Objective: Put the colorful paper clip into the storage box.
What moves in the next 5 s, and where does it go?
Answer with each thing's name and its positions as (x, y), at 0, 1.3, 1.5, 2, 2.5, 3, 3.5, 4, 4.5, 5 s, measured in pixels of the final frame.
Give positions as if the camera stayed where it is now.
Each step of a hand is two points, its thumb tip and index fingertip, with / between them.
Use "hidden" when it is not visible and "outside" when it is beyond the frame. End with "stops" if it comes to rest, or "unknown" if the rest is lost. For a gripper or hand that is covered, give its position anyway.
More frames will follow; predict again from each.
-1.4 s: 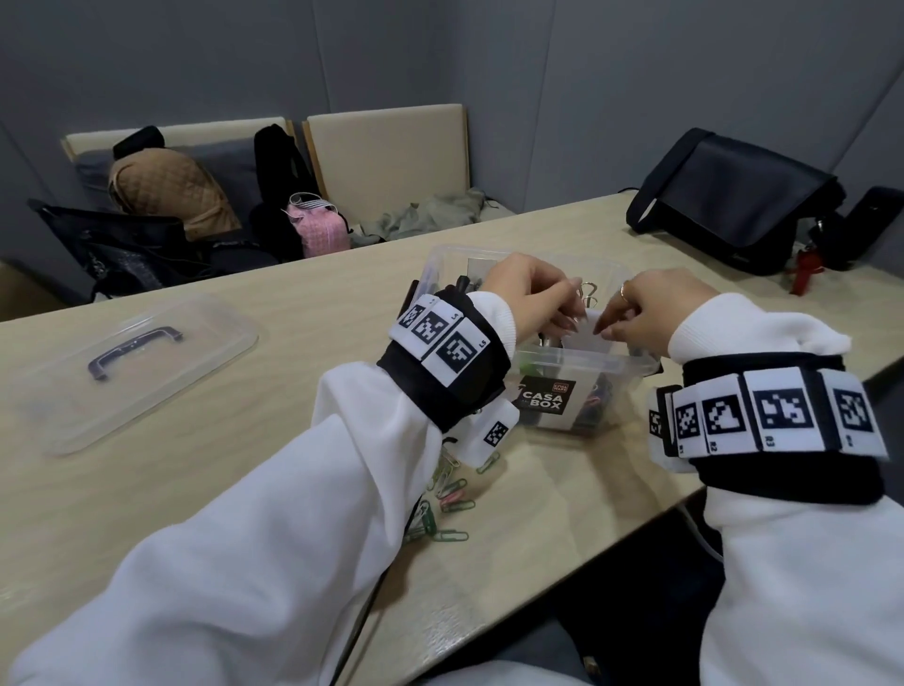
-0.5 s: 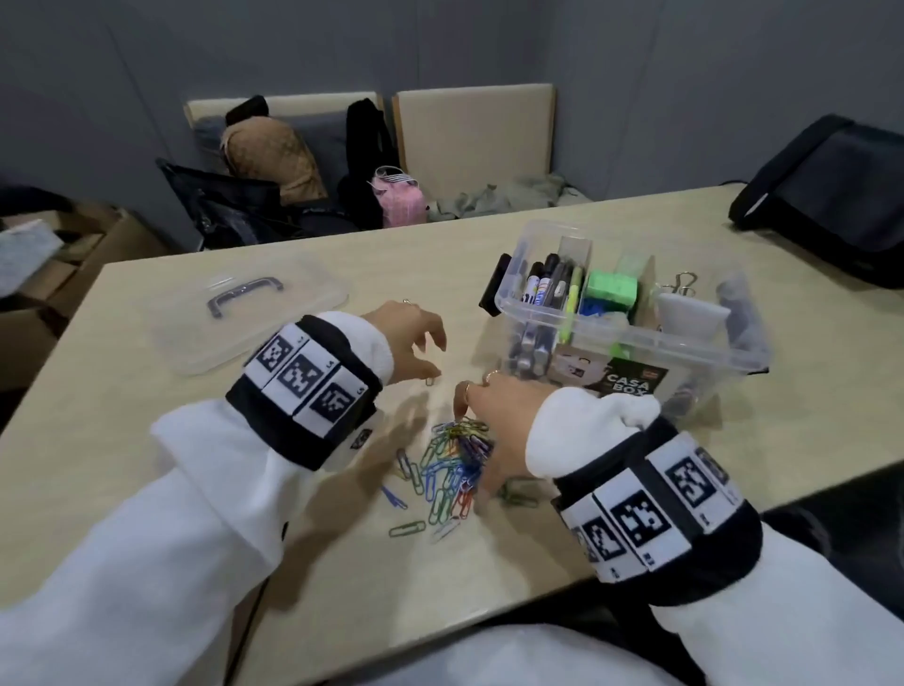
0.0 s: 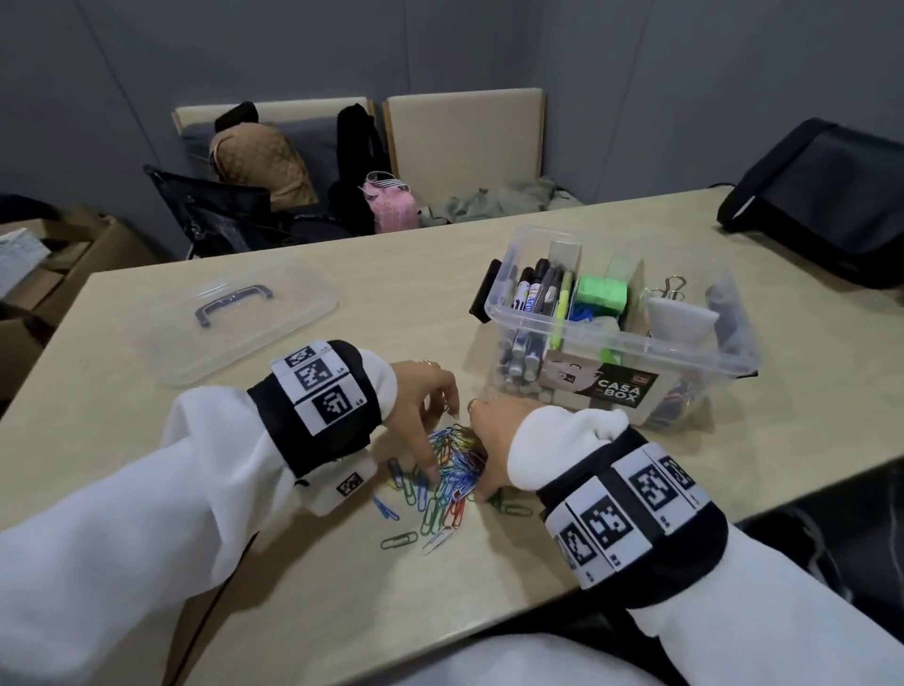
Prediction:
pile of colorful paper clips: (446, 474) (454, 483) (454, 483) (454, 483) (454, 483) (454, 483) (454, 483) (454, 483) (460, 487) (463, 498)
small bunch of colorful paper clips: hidden (535, 371) (628, 320) (693, 316) hidden hidden hidden hidden hidden hidden
left hand: (441, 474)/(453, 410) (475, 371)/(481, 359) (545, 307)/(549, 296) (678, 312)/(678, 302) (678, 312)/(674, 306) (599, 301)/(606, 295) (453, 387)/(447, 358) (415, 523)/(432, 454) (460, 500)/(456, 450) (456, 482)/(459, 457)
right hand: (474, 502)/(484, 436) (541, 386)/(556, 383) (625, 339)/(641, 334) (687, 340)/(712, 333) (701, 326)/(713, 325) (645, 298)/(666, 305) (510, 403)/(510, 401) (520, 427)/(509, 412) (474, 501)/(478, 453) (482, 470)/(481, 452)

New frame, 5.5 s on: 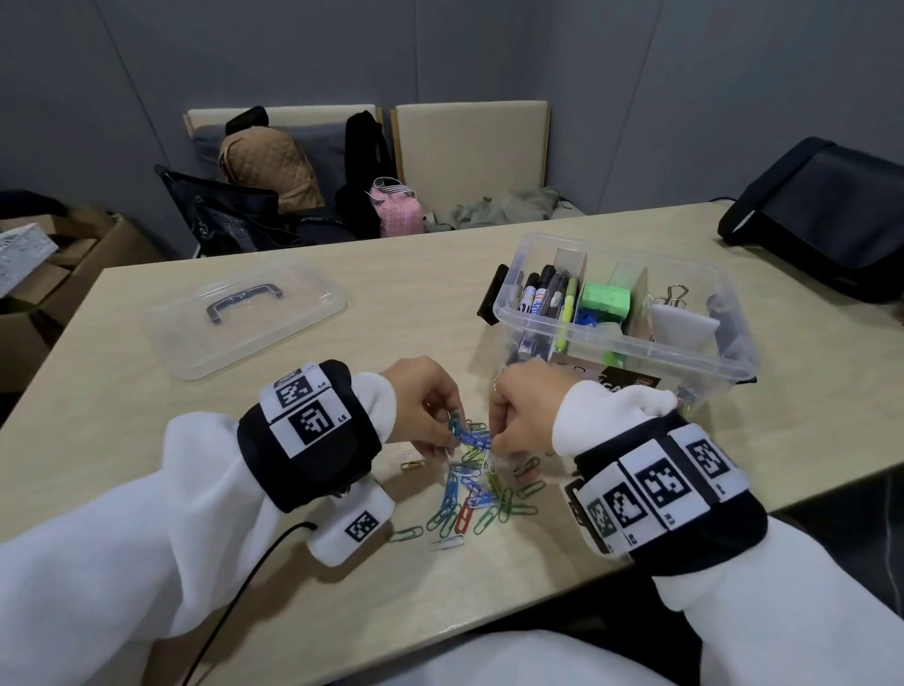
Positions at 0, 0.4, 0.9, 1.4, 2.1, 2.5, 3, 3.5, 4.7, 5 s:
pile of colorful paper clips: (469, 498) (469, 498) (469, 498) (469, 498) (469, 498) (469, 498) (469, 498) (469, 498) (474, 478) (498, 483)
bunch of mostly blue paper clips: (472, 436) (502, 392) (663, 306) (697, 332) hidden hidden hidden hidden hidden hidden
left hand: (450, 444)/(457, 435) (485, 401)/(488, 389) (645, 318)/(646, 307) (688, 315)/(679, 314) (585, 276)/(587, 278) (370, 349)/(369, 347) (364, 392)/(362, 396) (411, 526)/(400, 456) (447, 508)/(437, 523) (482, 500)/(476, 519)
right hand: (491, 446)/(493, 439) (526, 402)/(527, 407) (680, 328)/(680, 328) (705, 345)/(712, 343) (636, 302)/(653, 312) (524, 410)/(525, 416) (516, 448)/(522, 456) (542, 467)/(541, 419) (555, 438)/(550, 446) (521, 433)/(497, 448)

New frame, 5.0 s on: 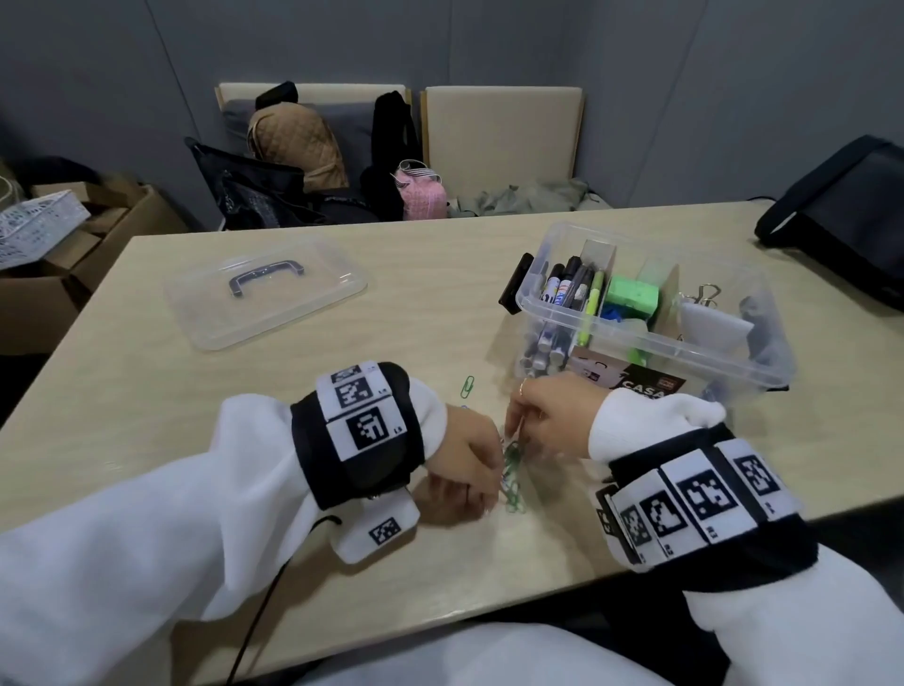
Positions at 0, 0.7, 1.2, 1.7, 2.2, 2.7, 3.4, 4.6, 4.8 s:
pile of colorful paper clips: (510, 474) (488, 456) (489, 472) (544, 476) (544, 476) (544, 476) (544, 476) (491, 466) (491, 471)
bunch of mostly blue paper clips: hidden hidden (488, 437) (532, 388) (728, 331) (724, 320) (741, 339) hidden hidden
left hand: (492, 489)/(485, 508) (467, 462)/(463, 437) (460, 447)/(465, 446) (503, 387)/(514, 381) (693, 316)/(696, 308) (698, 315)/(708, 311) (721, 309)/(706, 315) (472, 470)/(480, 395) (470, 485)/(480, 414)
right hand: (537, 425)/(510, 438) (511, 479)/(510, 438) (525, 448)/(515, 439) (576, 381)/(573, 385) (759, 334)/(761, 336) (741, 328)/(741, 333) (749, 326)/(759, 326) (506, 492)/(500, 409) (512, 485)/(509, 434)

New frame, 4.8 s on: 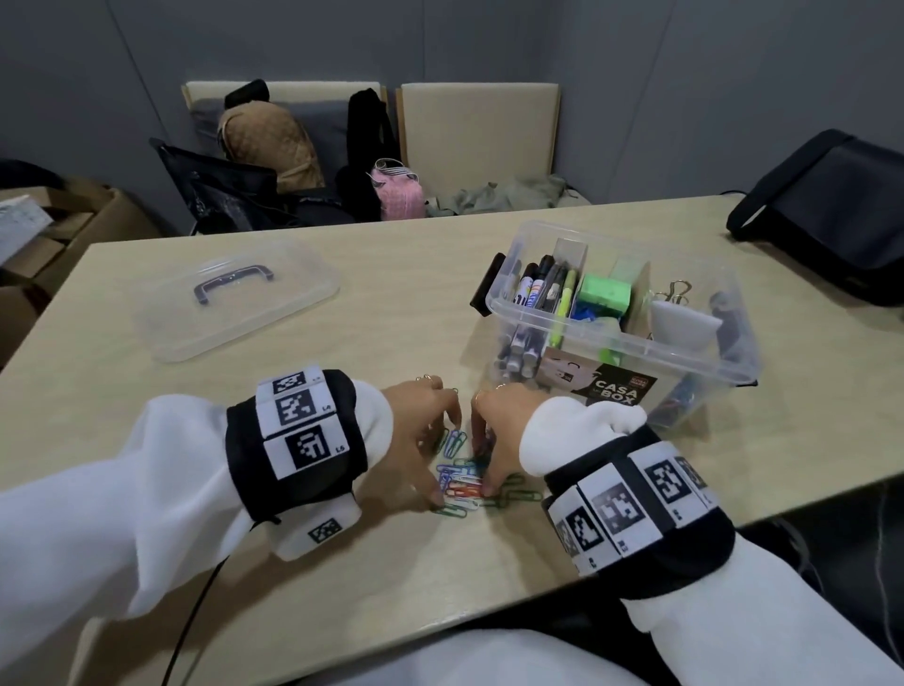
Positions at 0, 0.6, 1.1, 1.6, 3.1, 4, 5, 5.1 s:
pile of colorful paper clips: (463, 478) (472, 477) (479, 474) (487, 481) (512, 492) stops
small bunch of colorful paper clips: hidden hidden hidden (486, 445) (573, 327) (701, 324) hidden hidden
left hand: (444, 492)/(454, 419) (447, 451)/(453, 444) (461, 470)/(462, 440) (462, 465)/(463, 459) (526, 328)/(528, 316) (688, 314)/(667, 313) (682, 310)/(671, 320) (688, 322)/(676, 332)
right hand: (487, 490)/(484, 438) (499, 447)/(484, 443) (501, 435)/(491, 426) (516, 427)/(505, 418) (601, 347)/(600, 355) (710, 329)/(723, 332) (711, 341)/(711, 333) (712, 340)/(708, 332)

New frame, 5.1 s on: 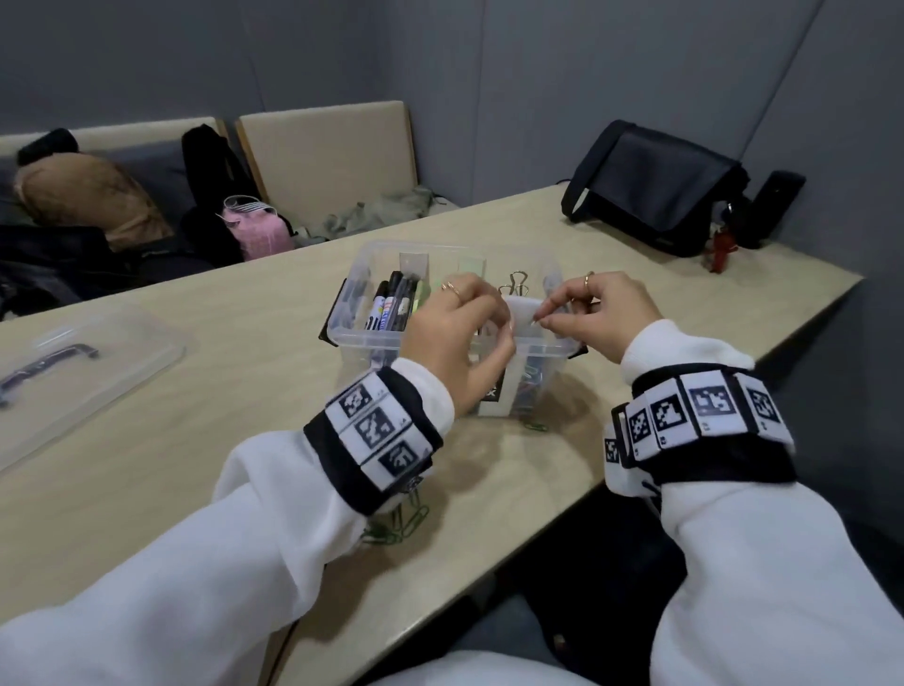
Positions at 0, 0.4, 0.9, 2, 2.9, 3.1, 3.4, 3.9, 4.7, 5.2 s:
pile of colorful paper clips: (397, 522) hidden hidden (360, 503) (352, 489) (352, 486) (354, 492) (348, 498) (352, 509) (345, 513)
left hand: (506, 314)/(501, 324) (548, 445)/(547, 431) (498, 489)/(479, 474) (348, 556)/(329, 544) (351, 518)/(347, 448) (344, 501)/(347, 460) (344, 481)/(345, 472) (341, 557)/(343, 479) (340, 487)/(348, 479) (352, 572)/(339, 463)
right hand: (542, 321)/(536, 316) (546, 322)/(537, 314) (543, 318)/(533, 317) (415, 526)/(420, 498) (383, 492)/(380, 463) (385, 484)/(380, 464) (388, 469)/(379, 465) (384, 494)/(378, 454) (383, 492)/(382, 483) (379, 566)/(361, 447)

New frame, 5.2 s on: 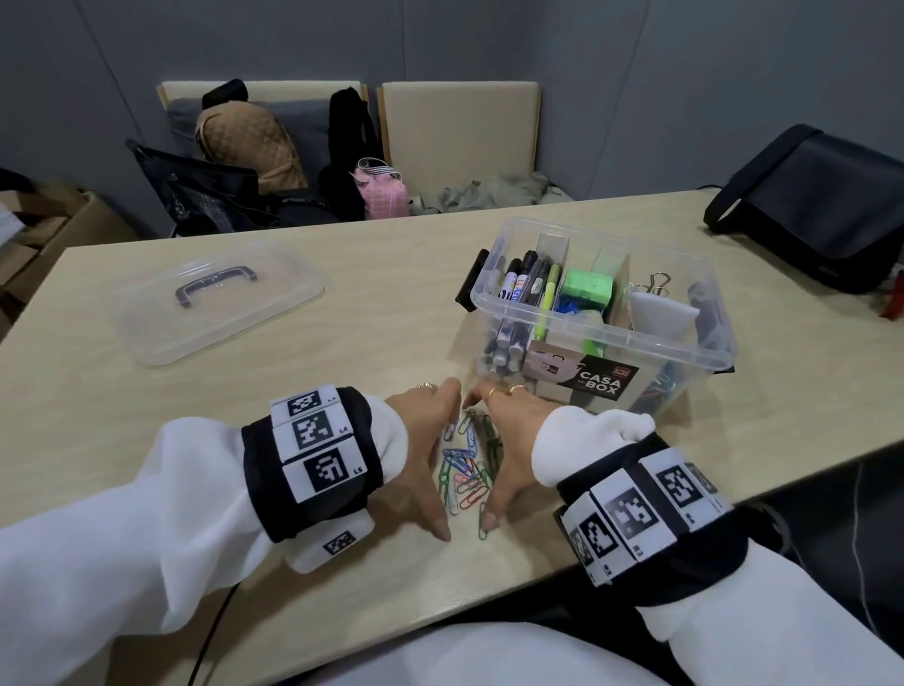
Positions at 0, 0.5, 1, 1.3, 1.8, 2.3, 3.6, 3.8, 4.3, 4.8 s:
pile of colorful paper clips: (465, 467) (461, 446) (459, 448) (457, 453) (457, 456) (473, 467) stops
small bunch of colorful paper clips: hidden (462, 441) (460, 444) (460, 448) (460, 448) (456, 444) (673, 311) hidden hidden hidden
left hand: (456, 522)/(455, 420) (451, 491)/(453, 409) (449, 487)/(448, 418) (450, 458)/(456, 423) (449, 452)/(446, 439) (445, 448)/(438, 441) (672, 316)/(661, 311) (677, 306)/(657, 315) (651, 240)/(624, 265) (419, 297)/(429, 329)
right hand: (481, 525)/(474, 411) (476, 467)/(491, 421) (469, 482)/(479, 440) (477, 467)/(478, 436) (479, 451)/(476, 436) (477, 443)/(466, 433) (692, 323)/(695, 320) (675, 323)/(686, 322) (679, 293)/(705, 306) (504, 332)/(528, 347)

